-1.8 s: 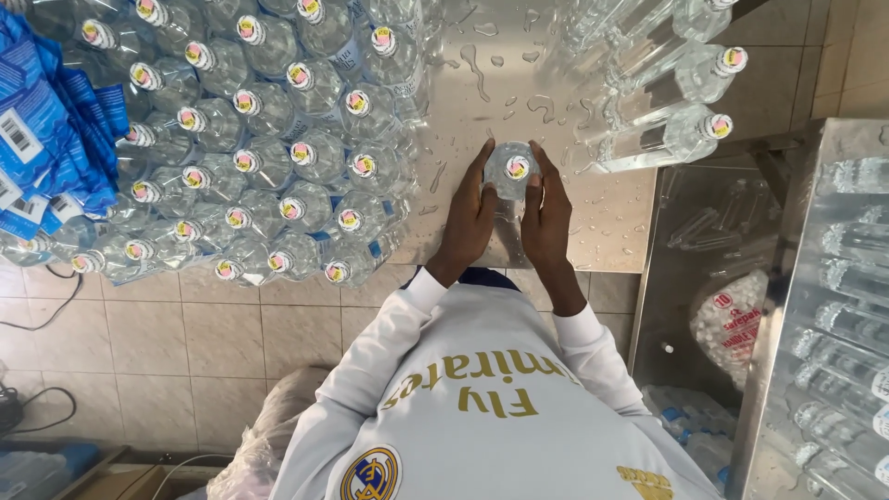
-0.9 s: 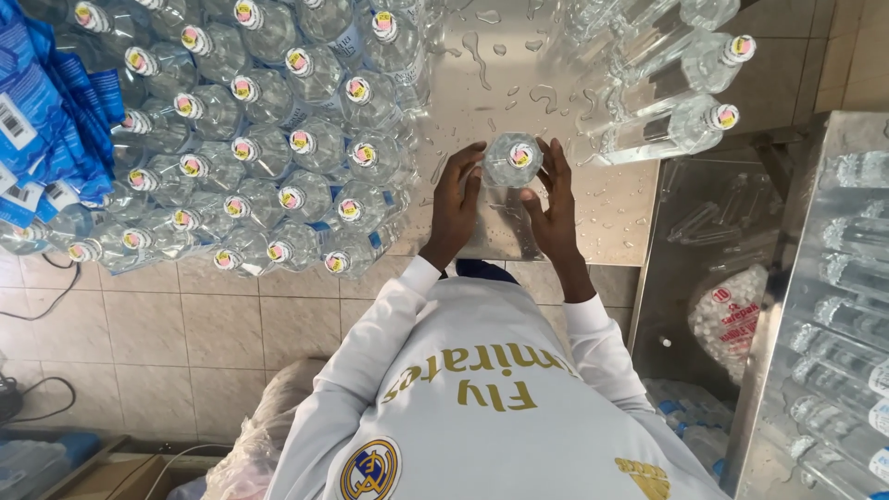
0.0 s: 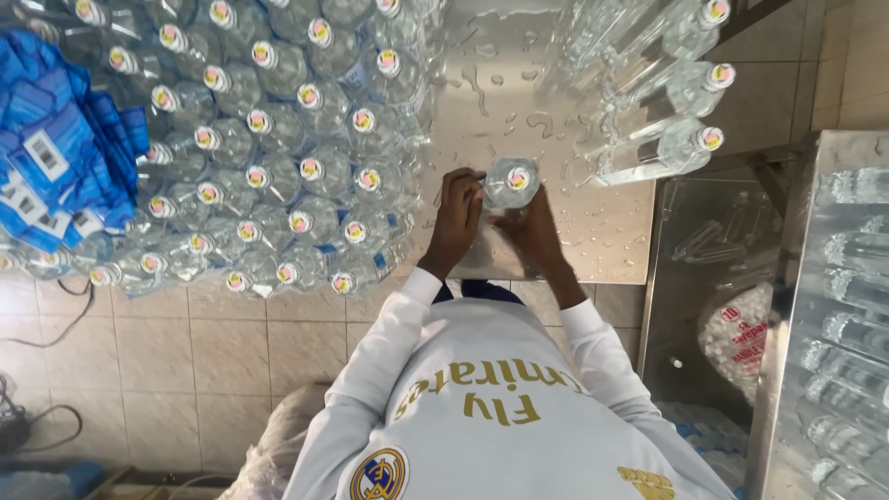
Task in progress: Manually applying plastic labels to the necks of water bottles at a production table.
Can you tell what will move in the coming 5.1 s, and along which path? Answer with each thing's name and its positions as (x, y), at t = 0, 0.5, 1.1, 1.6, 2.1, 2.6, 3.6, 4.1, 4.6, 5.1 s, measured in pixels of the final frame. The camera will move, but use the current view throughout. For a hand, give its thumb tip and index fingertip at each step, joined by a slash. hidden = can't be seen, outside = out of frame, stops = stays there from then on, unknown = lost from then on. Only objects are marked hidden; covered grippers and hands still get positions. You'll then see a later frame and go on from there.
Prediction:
clear capped water bottle: (510, 185) (490, 56) outside outside outside outside hidden hidden hidden hidden
clear capped water bottle: hidden (605, 2) (605, 2) (560, 47) (511, 96) (491, 186) (521, 178) stops
blue and white plastic label: hidden hidden hidden hidden hidden outside (501, 256) (513, 251) (525, 245) (521, 259)
left hand: (477, 190)/(479, 188) (456, 241)/(452, 215) (303, 300)/(318, 281) (114, 269)/(104, 257) (79, 179)/(27, 139) outside (472, 240)/(477, 233) (493, 265)/(536, 239) (528, 238)/(514, 215) (529, 248)/(513, 237)
right hand: (483, 218)/(523, 162) (479, 93)/(512, 59) outside (580, 20)/outside (504, 121)/(530, 44) (479, 213)/(500, 132) (529, 226)/(514, 236) (496, 278)/(509, 277) (558, 198)/(560, 215) (521, 271)/(535, 225)

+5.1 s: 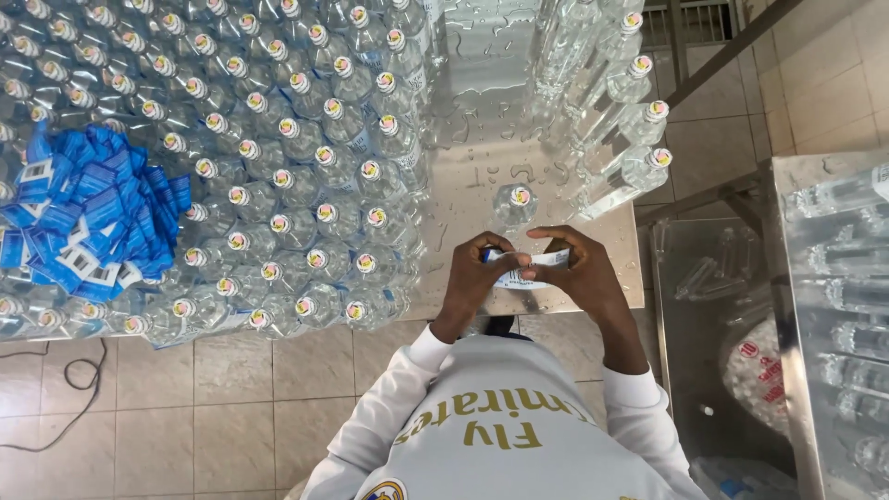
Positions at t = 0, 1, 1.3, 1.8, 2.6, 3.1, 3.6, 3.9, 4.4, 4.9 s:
blue and white plastic label: (524, 268) (511, 264) (532, 272) (516, 239) (523, 205) (523, 203) (513, 193) (515, 189) hidden hidden
left hand: (529, 257)/(514, 251) (524, 242)/(523, 240) (499, 232)/(521, 257) (502, 208)/(488, 230) (501, 203)/(521, 182) (499, 210)/(503, 171) (496, 205)/(496, 183) (503, 196)/(495, 179) (494, 203)/(493, 189) (493, 205)/(497, 180)
right hand: (525, 278)/(532, 238) (526, 268)/(530, 260) (542, 254)/(545, 254) (530, 262)/(541, 256) (522, 233)/(524, 223) (546, 202)/(546, 169) (539, 199)/(533, 181) (541, 204)/(534, 180) (540, 207)/(537, 184) (510, 229)/(538, 183)

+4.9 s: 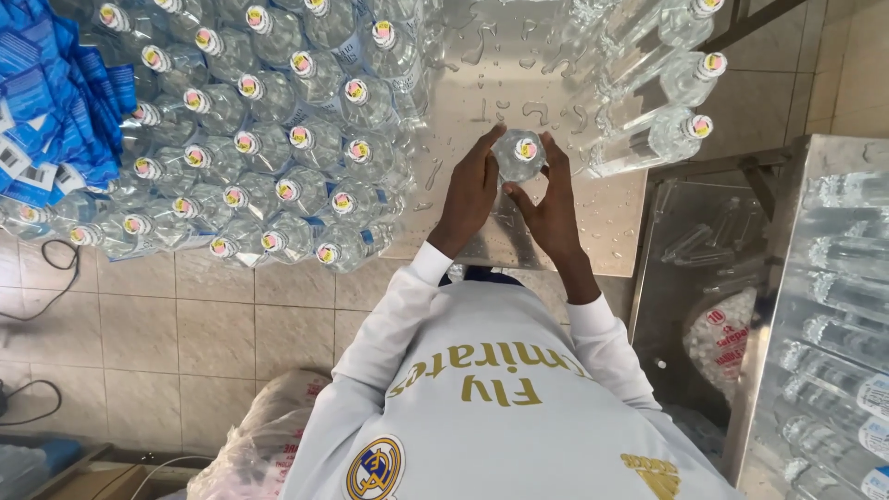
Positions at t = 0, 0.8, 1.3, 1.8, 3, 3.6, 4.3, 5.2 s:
clear capped water bottle: (518, 157) (513, 161) (515, 163) (458, 143) (417, 112) stops
clear capped water bottle: (653, 142) (653, 142) (653, 142) (653, 142) (544, 159) (494, 165) hidden (515, 163)
blue and white plastic label: hidden hidden hidden hidden hidden outside (393, 188) (511, 215)
left hand: (491, 157)/(501, 126) (478, 166)/(487, 150) (484, 161)/(483, 159) (452, 230)/(459, 216) (53, 159)/(51, 126) outside (361, 185)/(368, 175) (476, 172)/(509, 202)
right hand: (506, 186)/(547, 136) (504, 186)/(556, 133) (486, 196)/(550, 141) (443, 177)/(470, 126) (510, 172)/(576, 153) (464, 186)/(514, 155) (415, 185)/(437, 148) (531, 181)/(543, 215)

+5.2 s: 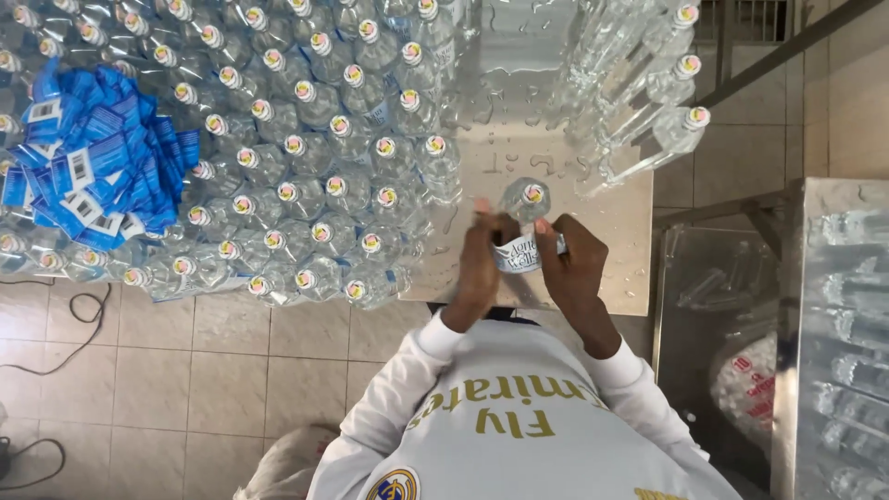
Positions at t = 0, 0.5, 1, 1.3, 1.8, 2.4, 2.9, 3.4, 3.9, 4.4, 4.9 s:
blue and white plastic label: (524, 251) (536, 247) (532, 258) (533, 267) (525, 278) (534, 263) (534, 202) (537, 197) (534, 200) stops
left hand: (490, 214)/(521, 240) (528, 242)/(509, 233) (524, 246)/(524, 231) (527, 249)/(522, 245) (519, 256)/(522, 259) (499, 227)/(506, 255) (514, 190)/(509, 183) (505, 202)/(525, 184) (501, 211)/(531, 186) (518, 186)/(546, 181) (514, 198)/(544, 185)
right hand: (540, 220)/(552, 252) (529, 249)/(549, 217) (538, 248)/(548, 233) (536, 254)/(536, 235) (530, 268)/(538, 263) (565, 262)/(572, 261) (529, 231)/(551, 223) (527, 227)/(536, 219) (532, 236)/(532, 224) (536, 223)/(542, 214) (515, 235)/(517, 227)

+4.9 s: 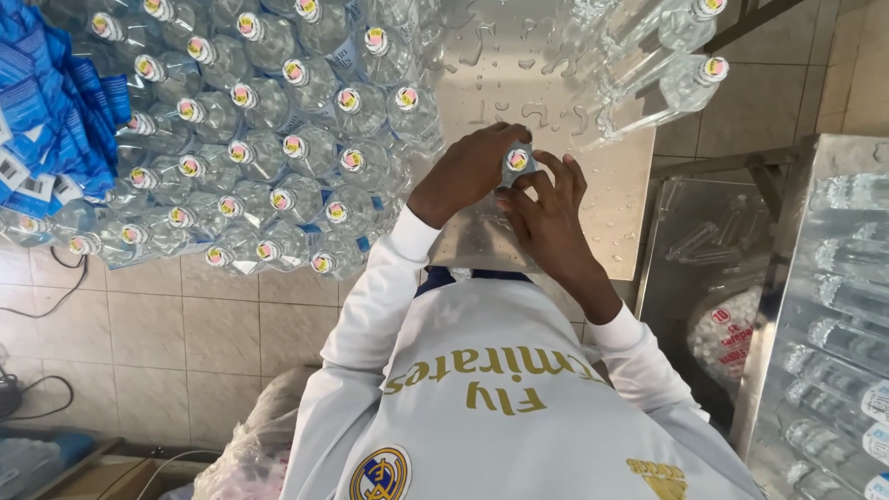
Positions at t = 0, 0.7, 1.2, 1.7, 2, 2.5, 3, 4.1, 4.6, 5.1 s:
clear capped water bottle: (514, 167) (516, 164) (515, 161) (515, 159) (514, 163) (516, 161) (514, 160) (507, 166) (507, 165) (454, 179)
left hand: (499, 159)/(534, 145) (491, 153)/(512, 142) (493, 156)/(507, 102) (493, 164)/(502, 117) (492, 162)/(501, 126) (491, 161)/(494, 130) (488, 167)/(490, 133) (471, 173)/(476, 156) (476, 168)/(475, 164) (418, 270)/(427, 259)
right hand: (499, 202)/(502, 192) (507, 198)/(511, 189) (539, 163)/(541, 138) (542, 153)/(538, 132) (536, 161)/(534, 132) (539, 166)/(545, 134) (538, 170)/(544, 135) (503, 209)/(549, 142) (485, 195)/(522, 150) (457, 204)/(478, 170)

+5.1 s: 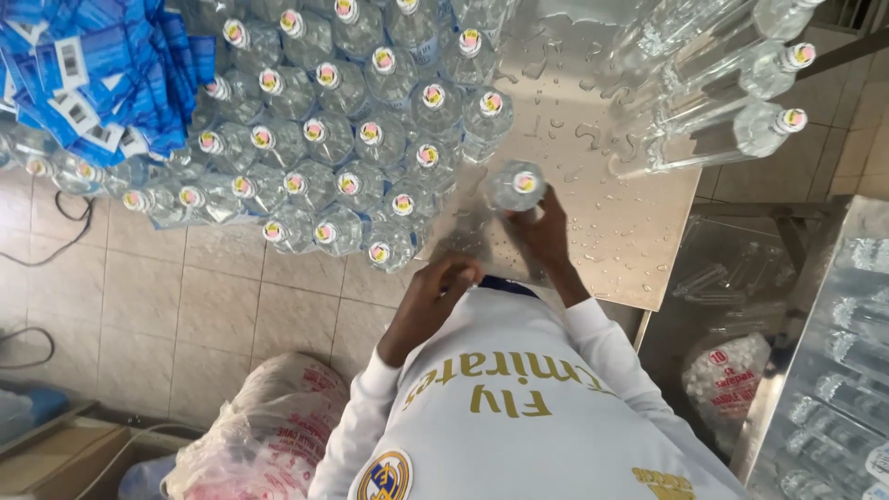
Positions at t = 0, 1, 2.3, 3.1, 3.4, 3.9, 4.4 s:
clear capped water bottle: (514, 187) (472, 167) stops
clear capped water bottle: (733, 135) (634, 174) (577, 201) stops
blue and white plastic label: hidden (35, 57) (546, 220) (573, 237) (584, 230) (563, 261) (574, 265)
left hand: (472, 271)/(481, 262) (88, 92)/(66, 58) (502, 191)/(520, 196) (543, 200)/(571, 216) (576, 224)/(559, 209) (580, 221)/(576, 222) (572, 211)/(553, 231)
right hand: (505, 212)/(530, 181) (618, 162)/(651, 183) (534, 211)/(563, 218) (618, 204)/(605, 225) (607, 215)/(624, 196) (588, 258)/(596, 254) (604, 265)/(610, 254)

